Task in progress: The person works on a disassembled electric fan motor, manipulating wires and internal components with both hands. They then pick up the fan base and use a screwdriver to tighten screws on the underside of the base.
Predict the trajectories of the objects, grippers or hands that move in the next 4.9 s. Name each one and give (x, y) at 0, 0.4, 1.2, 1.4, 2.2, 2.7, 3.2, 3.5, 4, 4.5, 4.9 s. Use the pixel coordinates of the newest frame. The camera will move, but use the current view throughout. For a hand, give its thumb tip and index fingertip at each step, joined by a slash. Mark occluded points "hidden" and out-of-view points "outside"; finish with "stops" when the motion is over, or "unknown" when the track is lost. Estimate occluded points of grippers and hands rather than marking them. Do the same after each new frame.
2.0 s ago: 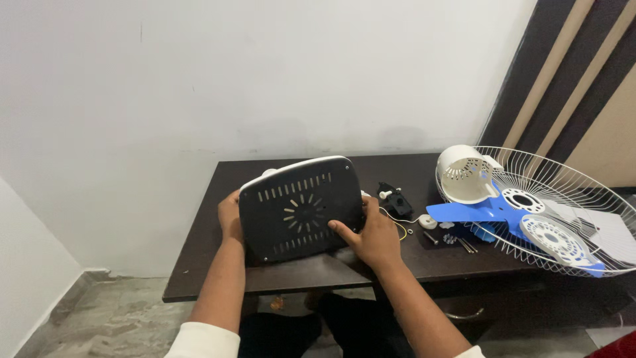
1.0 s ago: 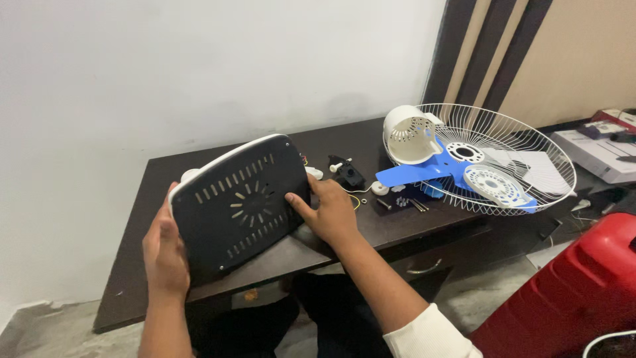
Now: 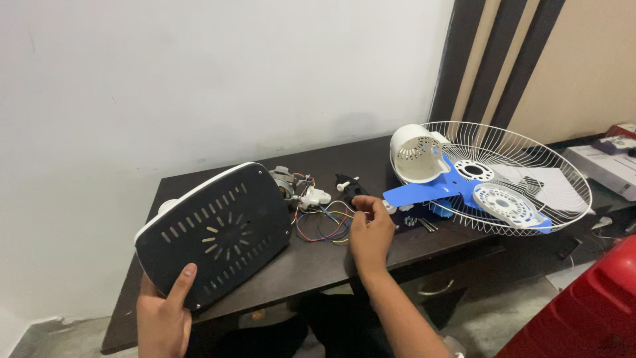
white fan base with black vented bottom: (217, 237) (214, 232) (217, 230) (220, 230) (223, 228) (221, 227) (225, 228) (242, 219) (256, 218) (260, 212) (256, 209)
small blue screwdriver: hidden hidden hidden hidden hidden (346, 184) (328, 188) (331, 187) (270, 274) (271, 289) (267, 287)
small silver screw: (198, 306) (196, 304) (197, 304) (201, 300) (203, 299) (202, 299) (209, 298) (235, 290) (249, 289) (255, 284) (252, 282)
left hand: (187, 266)/(173, 257) (187, 263)/(182, 263) (186, 264)/(176, 250) (191, 262)/(177, 254) (193, 261)/(178, 252) (192, 261)/(178, 252) (199, 262)/(196, 260) (225, 265)/(214, 267) (247, 279)/(234, 266) (254, 291)/(245, 263) (252, 290)/(243, 262)
right hand: (361, 214)/(358, 202) (352, 276)/(358, 251) (327, 214)/(331, 210) (330, 210)/(336, 208) (328, 216)/(331, 212) (326, 218)/(328, 212) (333, 194)/(335, 190) (332, 197)/(335, 185) (280, 278)/(282, 284) (280, 294)/(280, 296) (276, 294)/(278, 295)

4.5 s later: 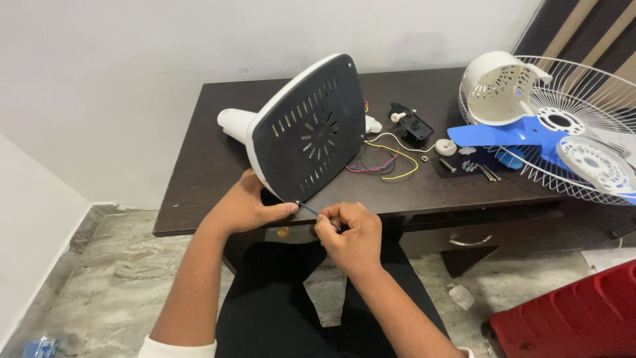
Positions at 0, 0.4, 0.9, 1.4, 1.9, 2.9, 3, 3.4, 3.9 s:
small blue screwdriver: (313, 211) (310, 208) (314, 210) (316, 205) (308, 204) (307, 200) (305, 201) (313, 198) (316, 195)
right hand: (322, 216)/(322, 218) (319, 216)/(320, 217) (316, 213)/(317, 208) (324, 203)/(320, 199) (313, 212)/(312, 206) (313, 206)/(315, 203) (314, 207)/(311, 199) (328, 204)/(320, 186) (324, 199)/(319, 182)

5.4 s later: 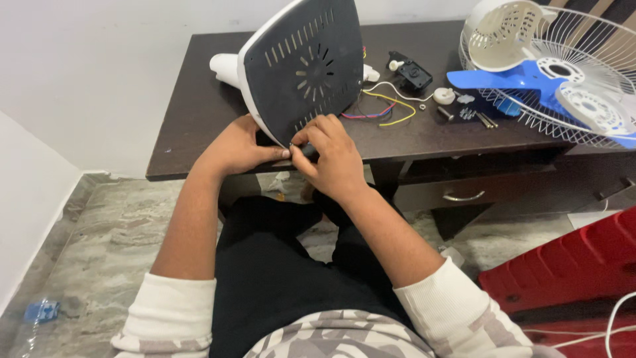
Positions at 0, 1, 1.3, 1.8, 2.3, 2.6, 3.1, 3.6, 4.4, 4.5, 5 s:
left hand: (284, 156)/(280, 129) (284, 157)/(271, 125) (283, 155)/(274, 129) (282, 158)/(265, 129) (286, 157)/(274, 132) (286, 154)/(277, 128) (285, 158)/(276, 128) (289, 161)/(278, 122) (284, 153)/(267, 130) stops
right hand: (294, 150)/(299, 143) (292, 159)/(298, 151) (278, 156)/(301, 154) (287, 153)/(300, 154) (290, 151)/(299, 149) (288, 152)/(298, 149) (288, 153)/(300, 151) (293, 155)/(301, 147) (321, 144)/(326, 142) (352, 134)/(354, 130) (495, 113)/(496, 112)

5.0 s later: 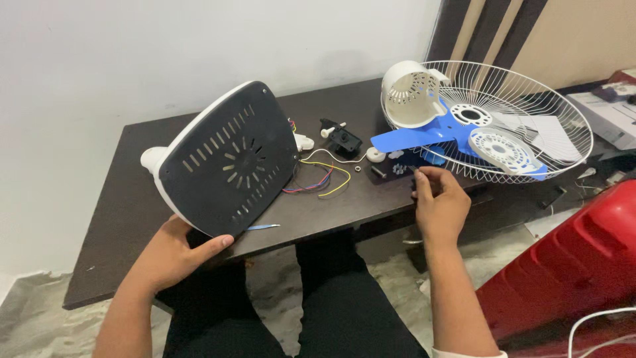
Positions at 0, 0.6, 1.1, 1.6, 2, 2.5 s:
small blue screwdriver: (263, 227) (263, 227) (263, 227) (263, 227) (263, 227) (255, 239)
right hand: (420, 171)/(421, 169) (404, 173)/(410, 167) (412, 185)/(411, 179) (410, 181)/(410, 175) (360, 203)/(357, 196) (275, 249)/(276, 237)

